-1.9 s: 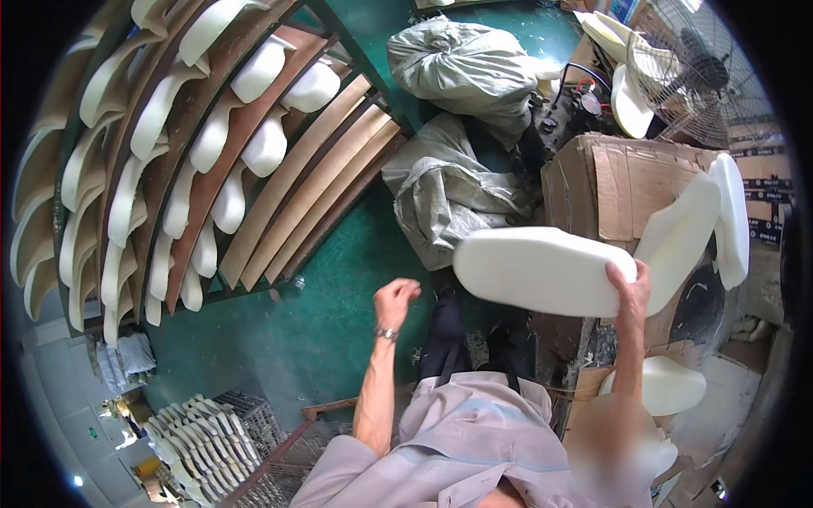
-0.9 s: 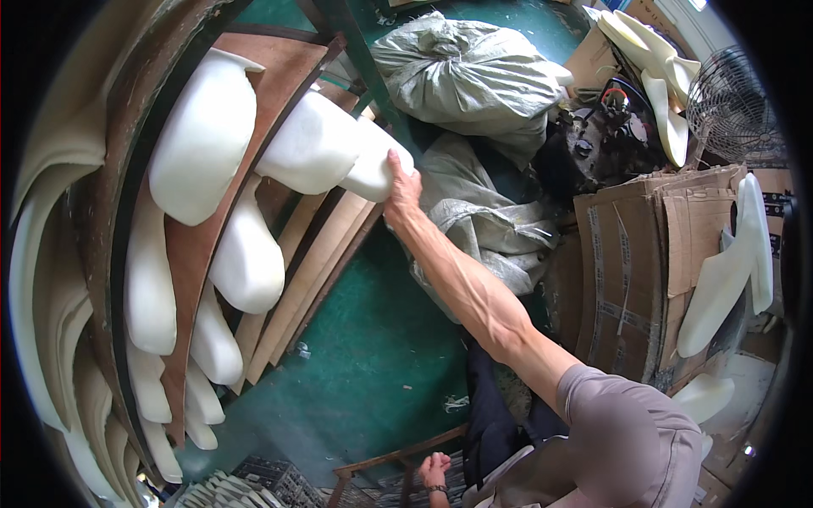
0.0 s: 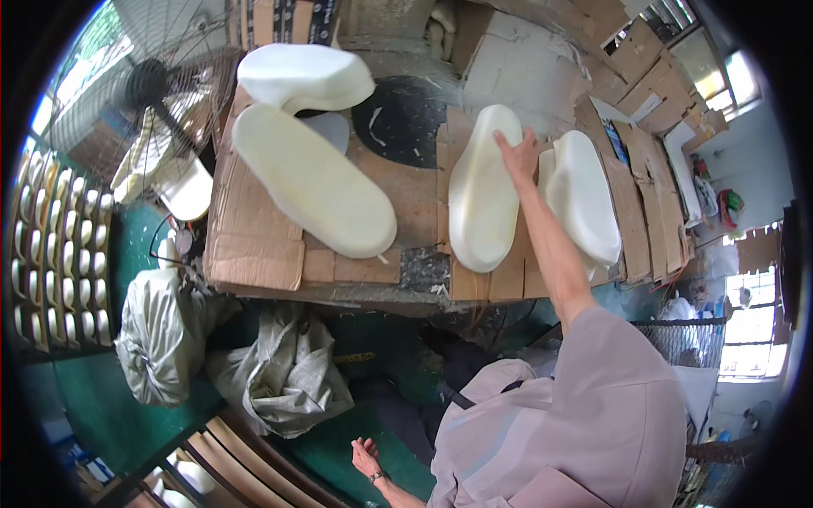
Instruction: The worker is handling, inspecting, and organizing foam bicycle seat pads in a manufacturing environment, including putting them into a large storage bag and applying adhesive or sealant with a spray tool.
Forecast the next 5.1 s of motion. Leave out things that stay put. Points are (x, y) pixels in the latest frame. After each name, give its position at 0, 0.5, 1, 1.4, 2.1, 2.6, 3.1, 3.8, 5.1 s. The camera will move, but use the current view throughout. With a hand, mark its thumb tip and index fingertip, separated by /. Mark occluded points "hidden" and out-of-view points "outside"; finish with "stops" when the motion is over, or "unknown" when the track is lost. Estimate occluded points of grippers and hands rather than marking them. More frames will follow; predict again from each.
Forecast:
cream foam seat pad: (485, 188) (439, 188) (444, 281) (386, 277) (394, 280) (417, 291) (355, 394) outside outside
white foam seat pad: (586, 197) (586, 197) (586, 197) (567, 210) (572, 171) (545, 169) (536, 156) (277, 459) (254, 472)
left hand: (352, 442)/(363, 440) (416, 242)/(348, 200) (397, 313)/(331, 252) (318, 374)/(283, 349) (372, 371)/(331, 358) (385, 371)/(379, 350) (393, 491)/(371, 467) outside outside
right hand: (496, 133)/(525, 127) (460, 190)/(474, 152) (534, 192)/(524, 148) (585, 147)/(599, 152) (605, 110)/(601, 109) (594, 140)/(598, 138) (608, 118)/(592, 110) (297, 441)/(284, 430) (253, 460)/(255, 443)

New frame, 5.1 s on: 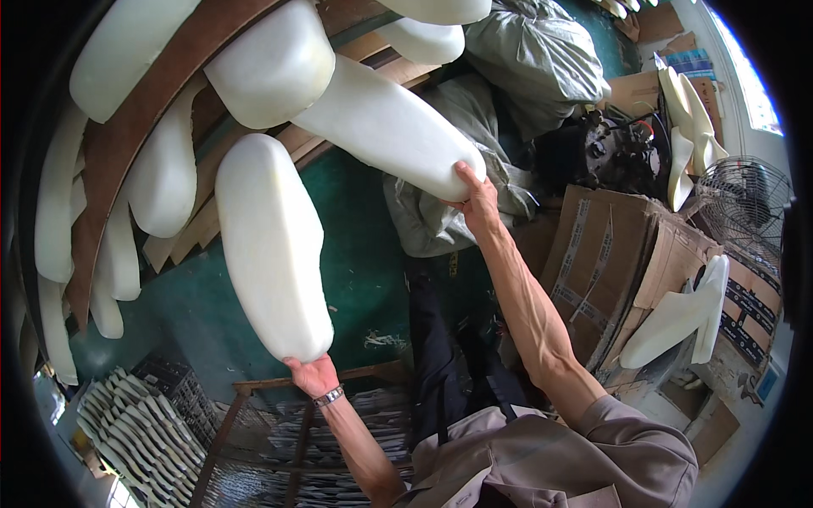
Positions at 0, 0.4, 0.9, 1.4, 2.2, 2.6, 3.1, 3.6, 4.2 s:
cream foam seat pad: (273, 248) (266, 218) (260, 202) (252, 147) hidden hidden hidden hidden hidden
white foam seat pad: (387, 127) (380, 131) (392, 116) (355, 80) hidden hidden hidden hidden hidden
white foam seat pad: (600, 491) (600, 491) (600, 491) (600, 491) (600, 491) (599, 476) (579, 463) (574, 431) (565, 423)
white foam seat pad: (602, 489) (602, 489) (602, 489) (602, 489) (602, 489) (602, 489) (597, 460) (607, 446) (646, 433)
left hand: (287, 363)/(280, 330) (271, 327)/(267, 296) (267, 296)/(263, 266) (235, 174)/(243, 152) (471, 287)/(474, 280) (583, 389)/(581, 376) (574, 447)/(564, 438) (617, 392)/(605, 381) (608, 411)/(606, 404)
right hand: (460, 163)/(462, 161) (473, 168)/(450, 166) (457, 149)/(452, 137) (371, 70)/(356, 70) (579, 382)/(578, 372) (589, 482)/(586, 488) (562, 473)/(555, 462) (568, 461)/(563, 458) (559, 472)/(562, 457)

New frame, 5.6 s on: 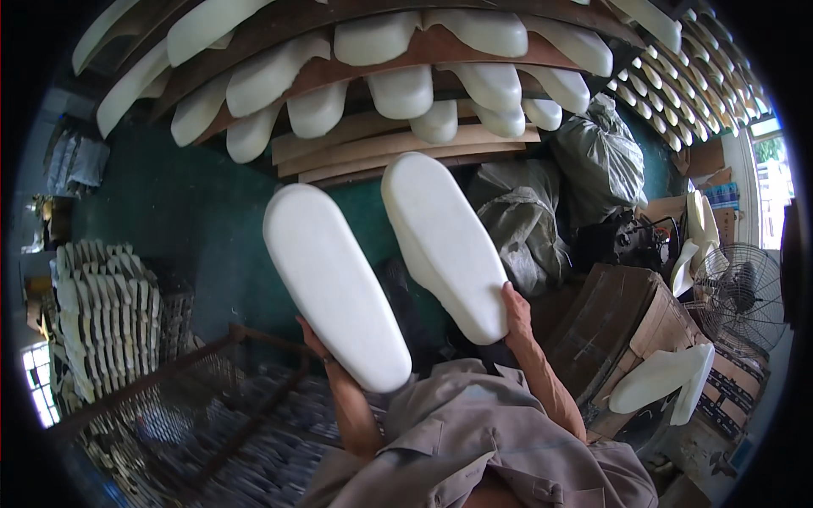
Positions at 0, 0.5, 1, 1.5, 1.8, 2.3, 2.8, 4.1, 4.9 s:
white foam seat pad: (445, 248) (375, 166) (375, 146) (375, 146) (364, 144) (363, 131) (374, 125) stops
white foam seat pad: (335, 287) (297, 266) (307, 211) (300, 160) (292, 171) (295, 155) (309, 145) stops
left hand: (295, 319)/(312, 295) (270, 297)/(285, 280) (281, 229)/(300, 214) (275, 208)/(304, 191) (281, 207)/(290, 198) (282, 173)/(289, 163) (289, 191)/(301, 191) (464, 244)/(459, 240) (492, 280)/(485, 275)
right hand: (507, 283)/(492, 292) (405, 170)/(401, 187) (376, 171)/(371, 184) (315, 176)/(328, 171) (369, 148)/(377, 151) (371, 128)/(377, 123) (375, 206)/(381, 205) (579, 392)/(580, 394) (654, 378)/(658, 391)

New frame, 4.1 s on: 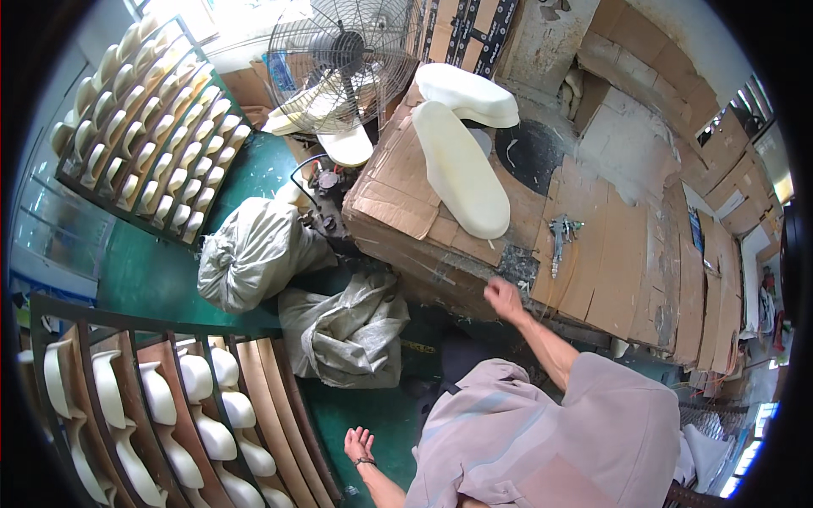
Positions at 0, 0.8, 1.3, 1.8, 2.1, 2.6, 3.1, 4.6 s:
yellowish foam seat pad: (460, 170) (452, 169) (443, 183) (386, 289) (360, 321) (327, 379) (338, 393) (295, 382)
left hand: (351, 430)/(351, 427) (378, 407)/(376, 407) (359, 299)/(352, 298) (302, 340)/(324, 326) (341, 406)/(336, 388) (346, 452)/(334, 438) (332, 465)/(352, 436) (313, 406)/(317, 397)
right hand: (487, 291)/(491, 283) (466, 173)/(484, 154) (457, 166)/(451, 156) (392, 269)/(362, 276) (350, 300)/(324, 291) (326, 287)/(330, 295) (305, 324)/(312, 327) (416, 351)/(425, 338)

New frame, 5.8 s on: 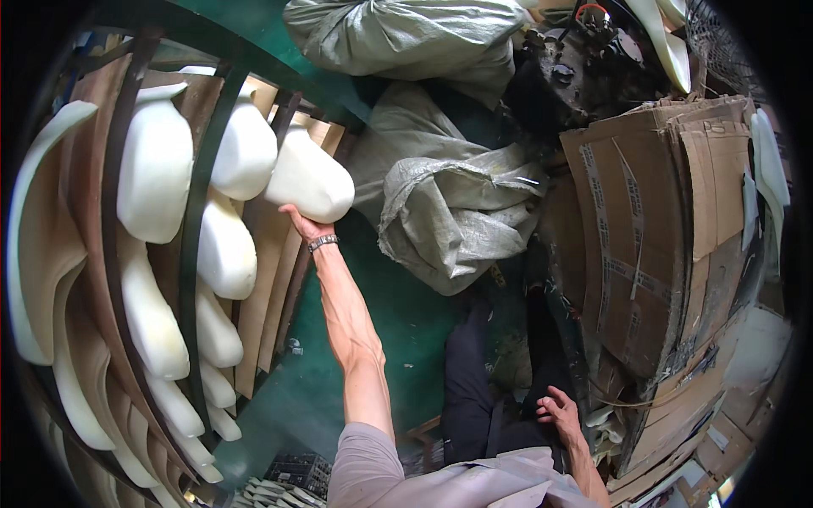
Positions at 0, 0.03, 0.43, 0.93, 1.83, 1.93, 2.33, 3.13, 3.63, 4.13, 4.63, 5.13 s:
white foam seat pad: (769, 171) (769, 171) (769, 171) (769, 171) (769, 171) (765, 173) (775, 200) (719, 467) (699, 397) stops
metal spray gun: (701, 363) (701, 363) (701, 363) (701, 363) (701, 363) (701, 363) (701, 363) (701, 363) (701, 363) (703, 338) (746, 274) (735, 269)
left hand: (272, 206)/(287, 179) (274, 207)/(288, 180) (264, 190)/(280, 161) (546, 499)/(531, 456) unknown
right hand: (545, 400)/(550, 387) (543, 401)/(548, 388) (538, 404)/(542, 393) (568, 393)/(565, 377) (785, 266)/(768, 259) unknown

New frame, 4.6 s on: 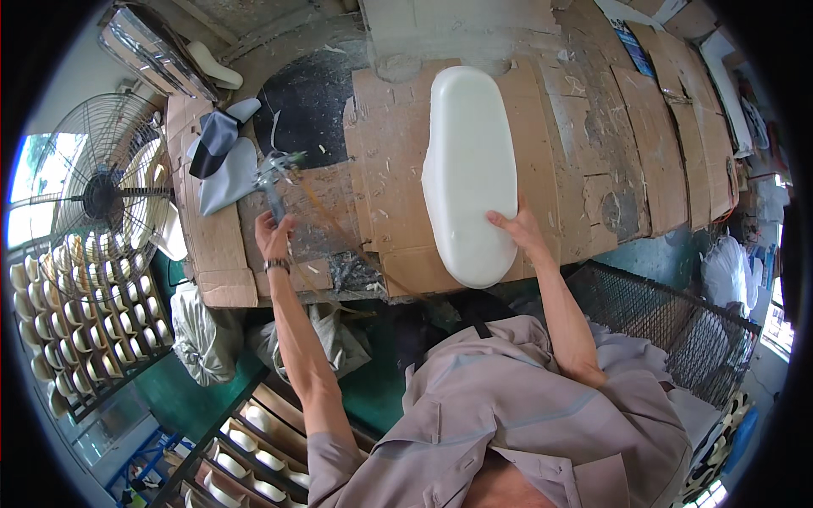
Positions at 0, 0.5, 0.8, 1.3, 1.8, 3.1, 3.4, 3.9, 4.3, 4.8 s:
white foam seat pad: (471, 177) (478, 176) (453, 167) (453, 175) (522, 175) (460, 179) stops
white foam seat pad: hidden hidden (413, 174) (439, 173) (439, 173) (439, 173) (439, 173) (439, 173) hidden hidden
open grey woven sack: (318, 345) (318, 345) (318, 345) (318, 345) (318, 345) (318, 345) (318, 345) (318, 345) (305, 337) (349, 345)
left hand: (295, 219)/(281, 211) (476, 226)/(441, 203) (450, 218)/(409, 198) (451, 225)/(414, 197) (505, 248)/(462, 207) (374, 363)/(368, 359) (366, 389)/(363, 386) (344, 382)/(340, 378) (314, 345)/(310, 341) (349, 366)/(346, 362)
right hand: (488, 215)/(506, 182) (494, 214)/(510, 191) (469, 204)/(489, 176) (476, 205)/(485, 179) (542, 223)/(537, 207) (394, 284)/(386, 270) (360, 353)/(353, 345) (343, 358)/(338, 351) (325, 344)/(309, 336) (365, 370)/(365, 368)

